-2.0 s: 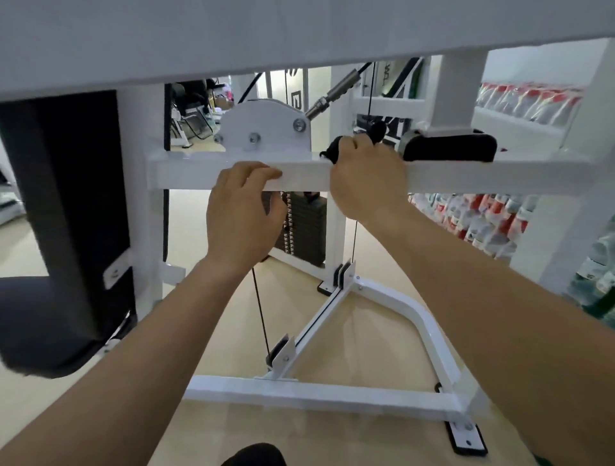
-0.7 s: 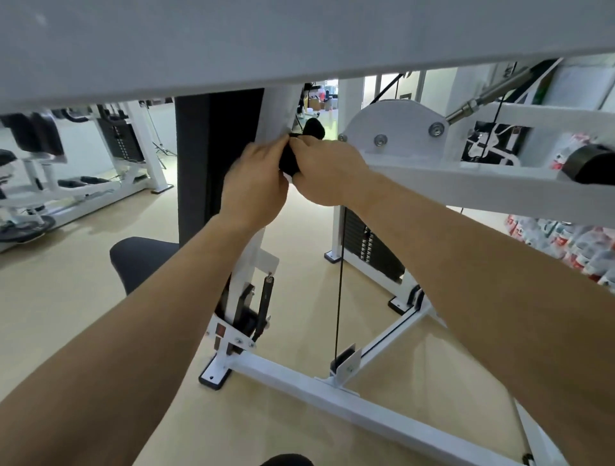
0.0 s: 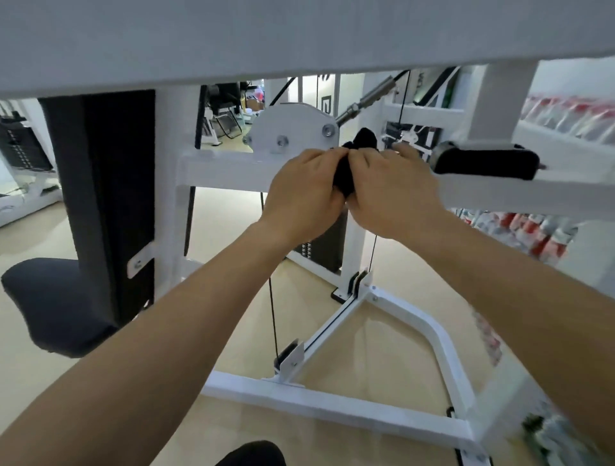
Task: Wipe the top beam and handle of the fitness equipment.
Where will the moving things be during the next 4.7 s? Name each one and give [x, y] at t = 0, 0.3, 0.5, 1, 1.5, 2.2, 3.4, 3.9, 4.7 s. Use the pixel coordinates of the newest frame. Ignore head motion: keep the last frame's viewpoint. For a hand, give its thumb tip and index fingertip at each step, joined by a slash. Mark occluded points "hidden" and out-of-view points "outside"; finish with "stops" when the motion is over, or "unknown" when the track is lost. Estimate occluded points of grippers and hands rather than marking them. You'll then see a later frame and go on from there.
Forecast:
black cleaning cloth: [351, 163] [403, 174] [385, 171] [354, 173] [349, 170] [215, 156] [267, 161] [409, 167] [571, 181]
left hand: [334, 183]/[342, 147] [402, 170]/[405, 149] [383, 177]/[382, 154] [334, 176]/[338, 153] [348, 183]/[340, 148] [204, 175]/[199, 148] [260, 188]/[252, 155] [394, 190]/[390, 164] [551, 190]/[561, 176]
right hand: [355, 186]/[361, 165] [413, 176]/[427, 173] [394, 188]/[402, 161] [363, 183]/[358, 143] [347, 181]/[355, 147] [221, 176]/[222, 142] [274, 181]/[275, 146] [412, 192]/[420, 154] [559, 221]/[592, 181]

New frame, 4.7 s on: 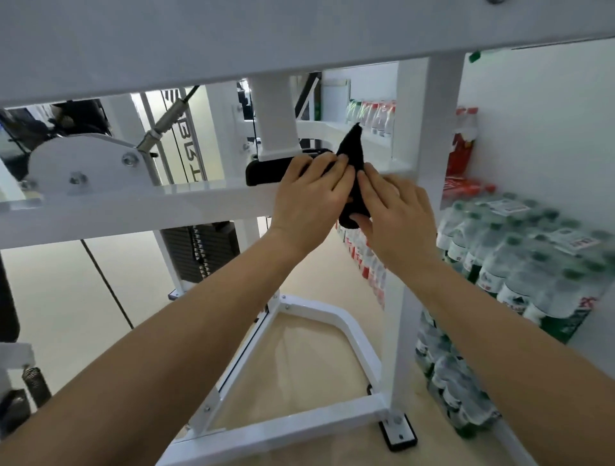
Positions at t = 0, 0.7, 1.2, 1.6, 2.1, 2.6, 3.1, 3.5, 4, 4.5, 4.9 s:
black cleaning cloth: [353, 175] [355, 175] [443, 112] [427, 152] [433, 135] [425, 203] [416, 200] [420, 178] [404, 276] [407, 288] [404, 315]
left hand: [340, 185]/[345, 171] [340, 185]/[348, 175] [423, 130]/[428, 104] [417, 177]/[427, 150] [419, 160]/[431, 139] [414, 226]/[430, 203] [362, 244]/[384, 242] [361, 247]/[381, 243] [372, 301]/[387, 299] [365, 326]/[376, 319] [394, 329]/[402, 325]
right hand: [356, 208]/[366, 172] [354, 214]/[361, 180] [451, 156]/[457, 115] [428, 187]/[438, 153] [448, 160]/[448, 129] [429, 229]/[442, 193] [412, 203]/[449, 184] [414, 183]/[453, 163] [404, 276]/[433, 261] [403, 290]/[439, 277] [396, 319]/[429, 298]

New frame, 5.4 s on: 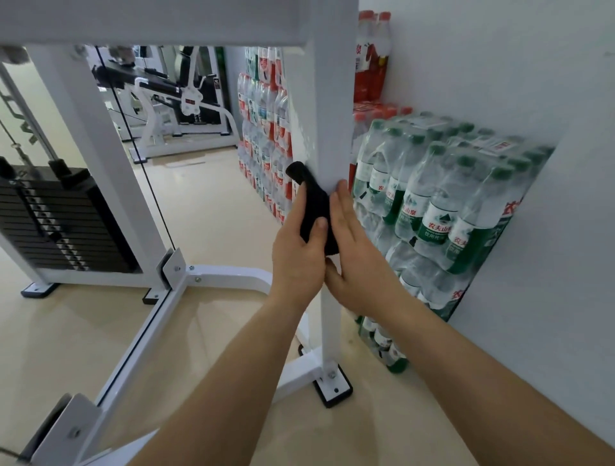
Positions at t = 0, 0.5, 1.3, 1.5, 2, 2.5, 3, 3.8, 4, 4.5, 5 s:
black cleaning cloth: [316, 208] [319, 116] [316, 230] [319, 264] [318, 263] [321, 334] [328, 356] [330, 366] [327, 359] [339, 243] [333, 291]
left hand: [320, 219]/[308, 182] [324, 110]/[292, 83] [303, 216]/[292, 195] [303, 250]/[294, 233] [303, 254]/[292, 233] [308, 309]/[305, 295] [312, 342]/[308, 327] [298, 364]/[310, 362] [296, 355]/[307, 355] [281, 340]/[290, 341] [306, 260]/[317, 261]
right hand: [327, 252]/[338, 189] [364, 254]/[368, 214] [357, 303]/[362, 274] [351, 332]/[354, 310] [343, 353]/[345, 336] [329, 378]/[333, 374] [341, 383]/[339, 391] [338, 361]/[341, 349] [334, 356]/[343, 343] [318, 257]/[349, 240] [327, 297]/[348, 277]

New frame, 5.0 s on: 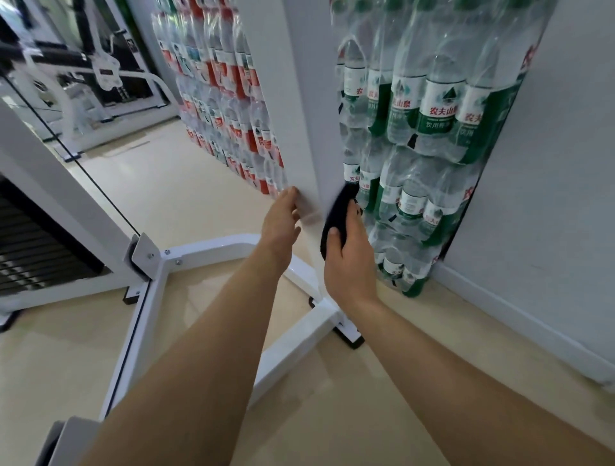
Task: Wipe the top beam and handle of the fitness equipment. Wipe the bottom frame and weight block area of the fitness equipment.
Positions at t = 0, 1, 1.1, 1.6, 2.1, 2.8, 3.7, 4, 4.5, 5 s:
black cleaning cloth: [338, 216] [351, 277] [351, 248] [350, 292] [337, 287] [291, 328] [302, 316] [233, 381] outside outside
left hand: [295, 190]/[309, 189] [299, 195]/[302, 191] [302, 197]/[308, 192] [300, 202]/[305, 195] [301, 253]/[300, 251] [227, 408]/[226, 390] [253, 389]/[252, 371] [200, 443]/[200, 420] outside outside
right hand: [333, 225]/[352, 196] [351, 284]/[354, 274] [349, 258]/[356, 245] [355, 293]/[359, 283] [341, 284]/[352, 274] [290, 343]/[296, 321] [307, 327]/[310, 308] [242, 396]/[239, 370] outside outside

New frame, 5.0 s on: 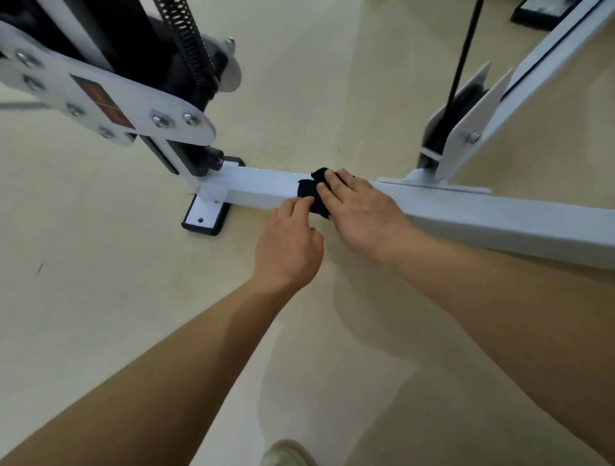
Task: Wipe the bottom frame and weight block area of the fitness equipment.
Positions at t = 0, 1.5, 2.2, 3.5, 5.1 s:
black cleaning cloth: [316, 191] [293, 180] [267, 171] [353, 184] hidden
left hand: [307, 229]/[308, 194] [313, 196]/[313, 180] [281, 179]/[281, 163] [373, 208]/[374, 182] unknown
right hand: [332, 204]/[321, 175] [331, 208]/[343, 179] [334, 208]/[346, 180] [416, 245]/[408, 234] [368, 246]/[361, 256]

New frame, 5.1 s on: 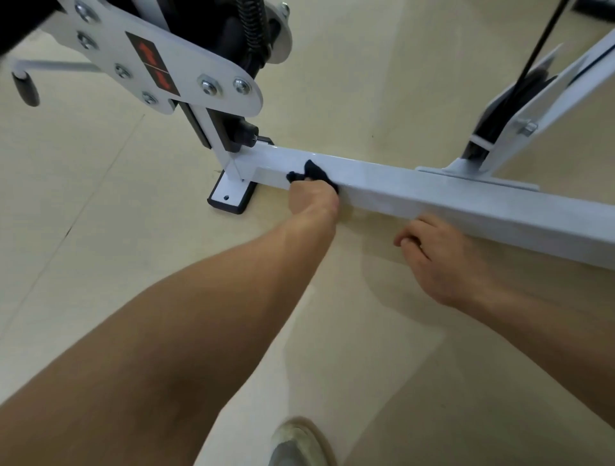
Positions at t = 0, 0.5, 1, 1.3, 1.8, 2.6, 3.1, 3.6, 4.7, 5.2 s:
black cleaning cloth: hidden hidden [438, 210] [509, 232] [492, 224] [525, 240] [576, 254] outside outside outside
right hand: [405, 237]/[396, 246] [527, 271]/[517, 285] [582, 276]/[587, 296] [572, 274]/[547, 244] [502, 228]/[463, 245] [515, 225]/[525, 230] [591, 233]/[567, 256] outside outside outside

